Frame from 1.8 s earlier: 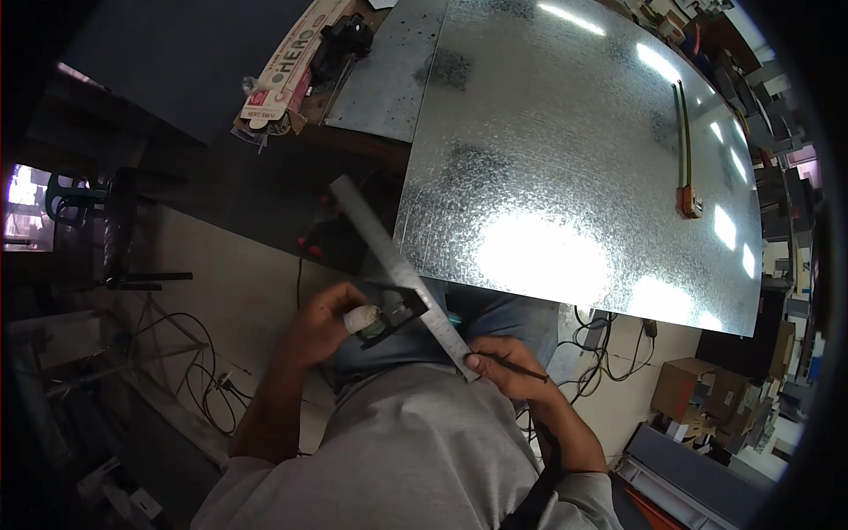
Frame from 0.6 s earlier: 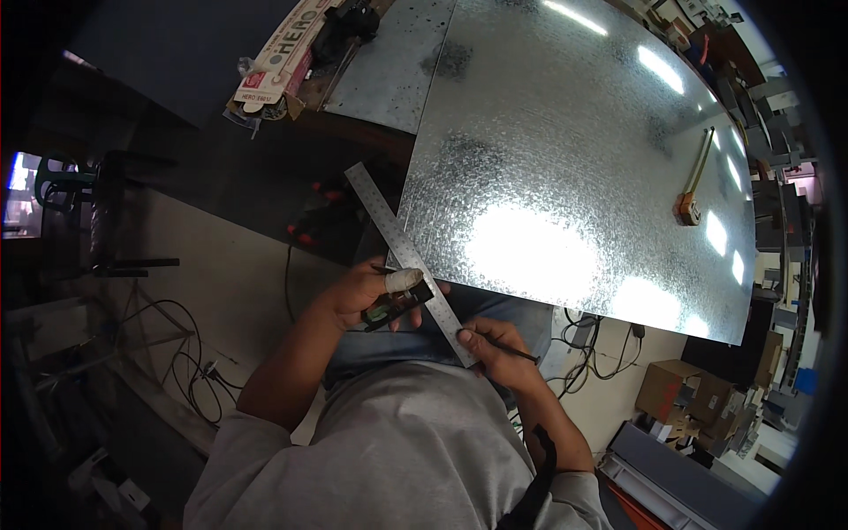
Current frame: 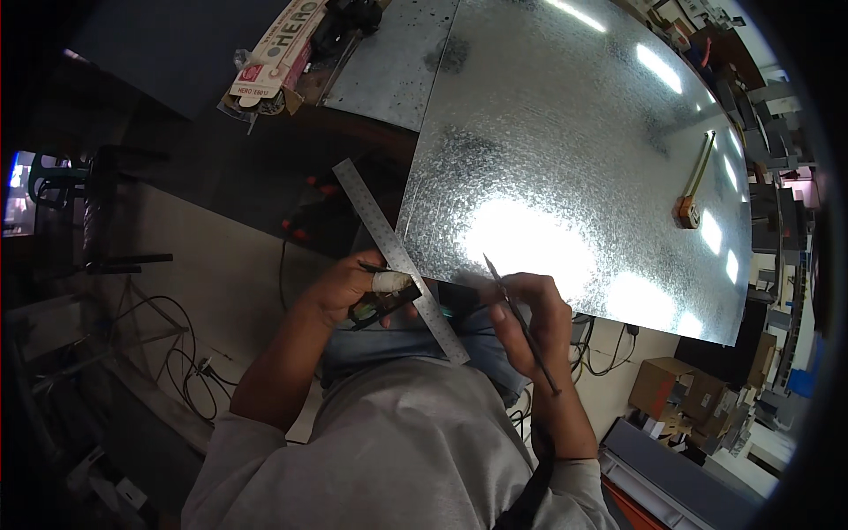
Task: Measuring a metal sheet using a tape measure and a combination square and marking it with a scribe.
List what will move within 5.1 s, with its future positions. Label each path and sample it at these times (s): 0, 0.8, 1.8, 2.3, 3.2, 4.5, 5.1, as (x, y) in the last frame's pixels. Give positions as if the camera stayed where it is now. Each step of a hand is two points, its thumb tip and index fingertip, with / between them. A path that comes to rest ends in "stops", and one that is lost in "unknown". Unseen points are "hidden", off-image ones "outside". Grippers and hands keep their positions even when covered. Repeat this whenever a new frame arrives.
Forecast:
dark metal scribe: (521, 325) (478, 304) (462, 304) (477, 287) (475, 281) stops
right hand: (494, 310)/(499, 286) (451, 292)/(453, 275) (437, 285)/(438, 275) (441, 271)/(440, 262) stops

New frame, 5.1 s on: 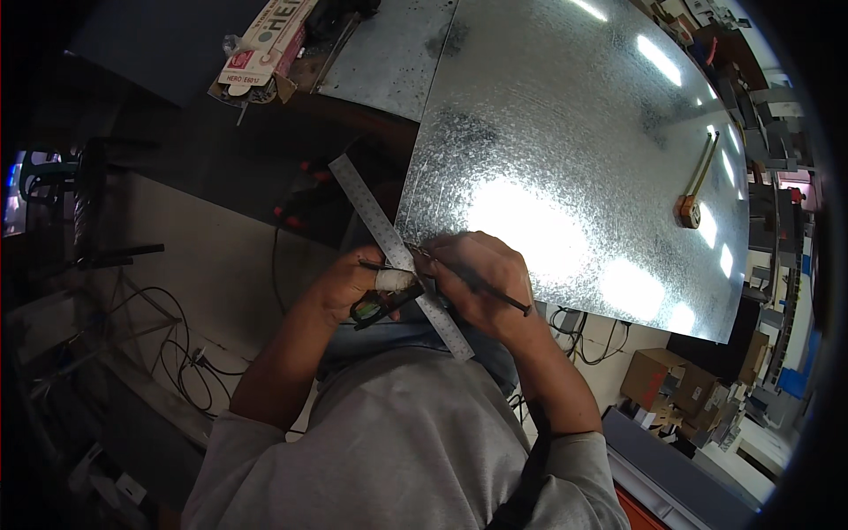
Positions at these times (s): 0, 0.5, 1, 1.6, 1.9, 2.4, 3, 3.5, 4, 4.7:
dark metal scribe: (473, 280) (471, 279) (467, 286) (467, 285) (467, 285) (467, 284) (466, 284) (467, 284) (472, 290) (453, 315)
left hand: (399, 276)/(416, 270) (402, 277)/(416, 267) (401, 281)/(417, 265) (398, 282)/(418, 262) (404, 280)/(419, 262) (402, 280)/(419, 261) (401, 278)/(420, 259) (400, 281)/(419, 262) (404, 280)/(420, 263) (397, 282)/(421, 251)
right hand: (439, 267)/(442, 257) (439, 268)/(443, 261) (436, 271)/(446, 266) (437, 271)/(446, 264) (441, 272)/(440, 258) (442, 271)/(442, 259) (442, 271)/(441, 258) (441, 272)/(441, 260) (445, 273)/(441, 260) (434, 288)/(431, 272)

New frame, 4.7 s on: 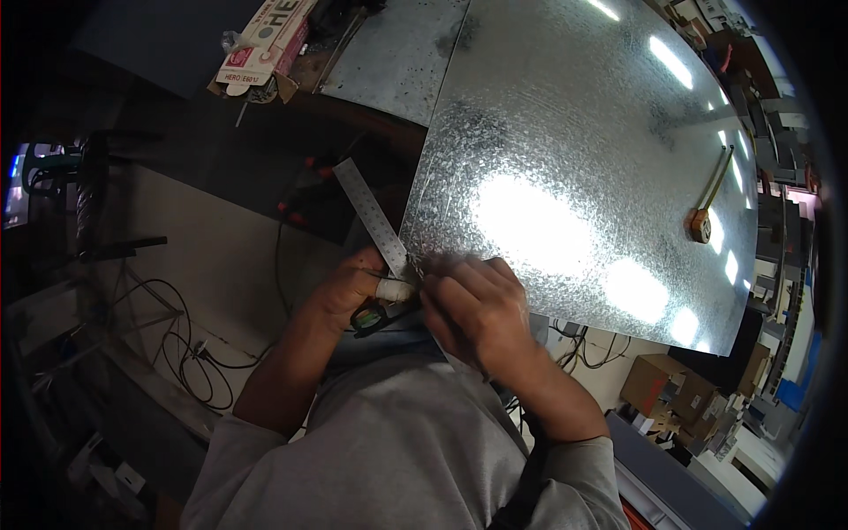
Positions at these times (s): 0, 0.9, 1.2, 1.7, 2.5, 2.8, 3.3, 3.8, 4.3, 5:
combination square: (400, 272) (401, 274) (402, 274) (403, 278) (402, 276) (402, 275) (405, 289) (373, 308) (397, 295) (396, 293)
dark metal scribe: (456, 330) (464, 313) (472, 327) (495, 369) (476, 297) (471, 293) (652, 468) (613, 300) (591, 297) (587, 293)
left hand: (400, 292)/(426, 259) (400, 288)/(420, 270) (403, 289)/(423, 269) (405, 289)/(425, 274) (407, 289)/(425, 275) (404, 287)/(422, 273) (400, 293)/(415, 281) (366, 296)/(378, 283) (402, 290)/(404, 286) (385, 284)/(390, 279)
right hand: (438, 301)/(436, 286) (436, 290)/(442, 282) (451, 309)/(455, 302) (472, 346)/(472, 338) (444, 284)/(442, 267) (443, 282)/(444, 270) (632, 421)/(644, 403) (609, 277)/(607, 258) (575, 276)/(584, 263) (576, 274)/(585, 263)

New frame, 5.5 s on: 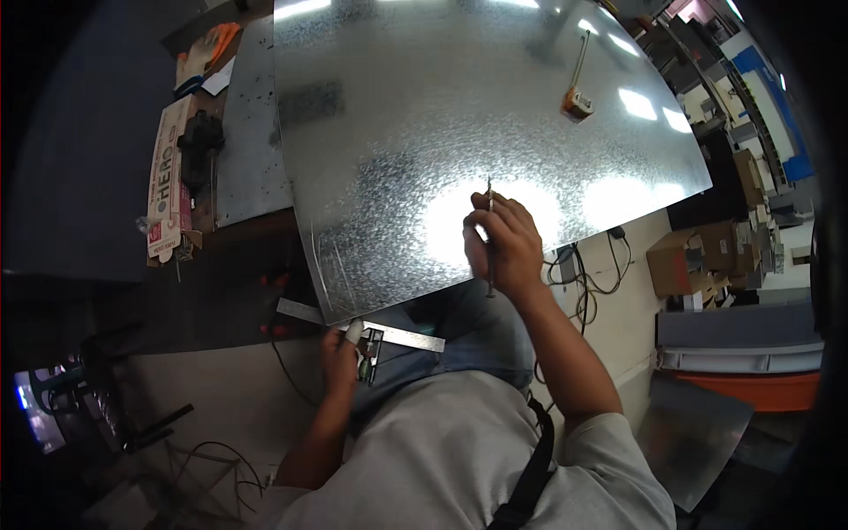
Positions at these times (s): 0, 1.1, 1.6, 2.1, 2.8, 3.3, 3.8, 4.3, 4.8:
combination square: (370, 337) (352, 115) (359, 105) stops
dark metal scribe: (490, 238) (510, 225) (647, 253) (610, 262) (546, 276) hidden hidden hidden hidden
large galvanized metal sheet: (470, 132) (470, 132) (499, 106) (473, 90) (485, 113) (450, 146) stops
left hand: (357, 323)/(358, 322) (319, 98)/(322, 105) (426, 305)/(414, 253) (382, 273)/(373, 226) (331, 249)/(323, 219) (313, 356)/(315, 358) (384, 376)/(390, 386) (372, 377)/(377, 382) (261, 294)/(285, 279)
right hand: (474, 227)/(475, 219) (485, 212)/(487, 202) (644, 227)/(630, 232) (575, 205)/(566, 203) (548, 267)/(540, 278) (502, 334)/(499, 343) (538, 308)/(535, 322) (566, 304)/(556, 310) (662, 203)/(667, 199)

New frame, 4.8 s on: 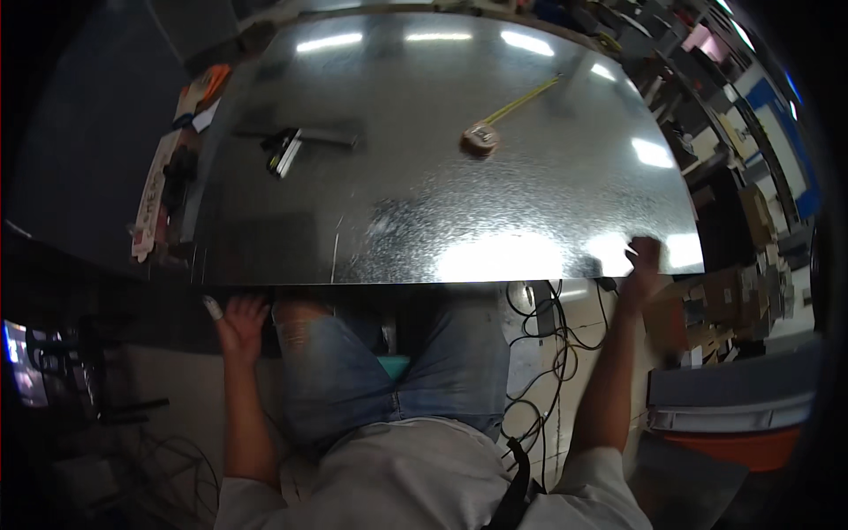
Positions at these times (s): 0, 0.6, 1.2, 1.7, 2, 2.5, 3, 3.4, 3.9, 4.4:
dark metal scribe: hidden (584, 255) (522, 231) (443, 205) (424, 246) (431, 247) (473, 199) (446, 173) stops
orange tape measure with yellow blade: (481, 139) (481, 139) (482, 144) (404, 250) (385, 269) (377, 259) (406, 266) (378, 273) (402, 321) (400, 335)
large galvanized metal sheet: (444, 148) (467, 138) (419, 177) stops
left hand: (213, 303)/(237, 295) (219, 262)/(237, 251) (285, 329)/(305, 335) (249, 323)/(264, 324) (216, 309)/(223, 302) (224, 302)/(242, 303) (212, 309)/(228, 313) (192, 297)/(206, 296) (174, 286)/(190, 282) (179, 286)/(198, 285)
right hand: (626, 244)/(635, 238) (573, 235)/(570, 236) (471, 133)/(500, 124) (423, 244)/(411, 226) (413, 275)/(398, 264) (395, 280)/(409, 246) (477, 174)/(471, 167) (382, 291)/(396, 249) (396, 339)/(393, 327) (392, 350)/(395, 336)

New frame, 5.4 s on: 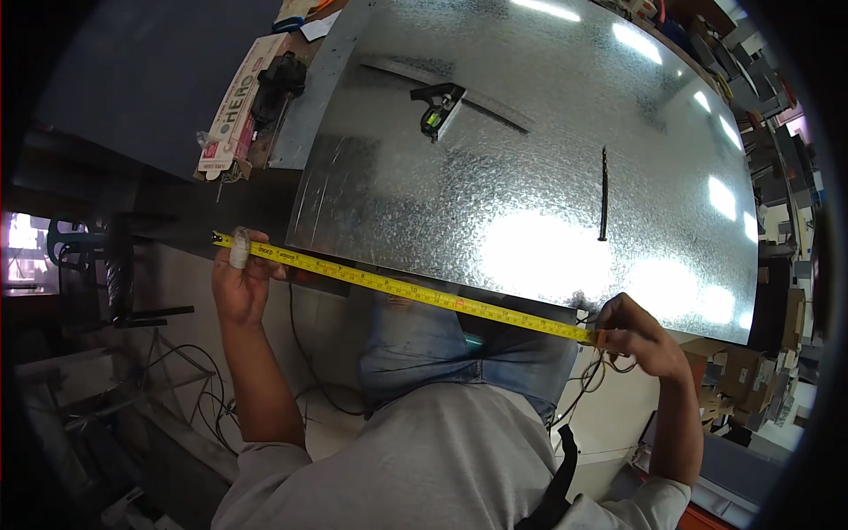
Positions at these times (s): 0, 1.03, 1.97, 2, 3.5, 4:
orange tape measure with yellow blade: (612, 339) (599, 280) (569, 266) (569, 266) (559, 266) (564, 262)
left hand: (232, 236)/(254, 232) (298, 238)/(297, 223) (316, 231)/(331, 225) (316, 231)/(331, 226) (318, 231)/(338, 232) (314, 237)/(329, 232)
right hand: (613, 335)/(609, 325) (613, 275)/(618, 278) stops

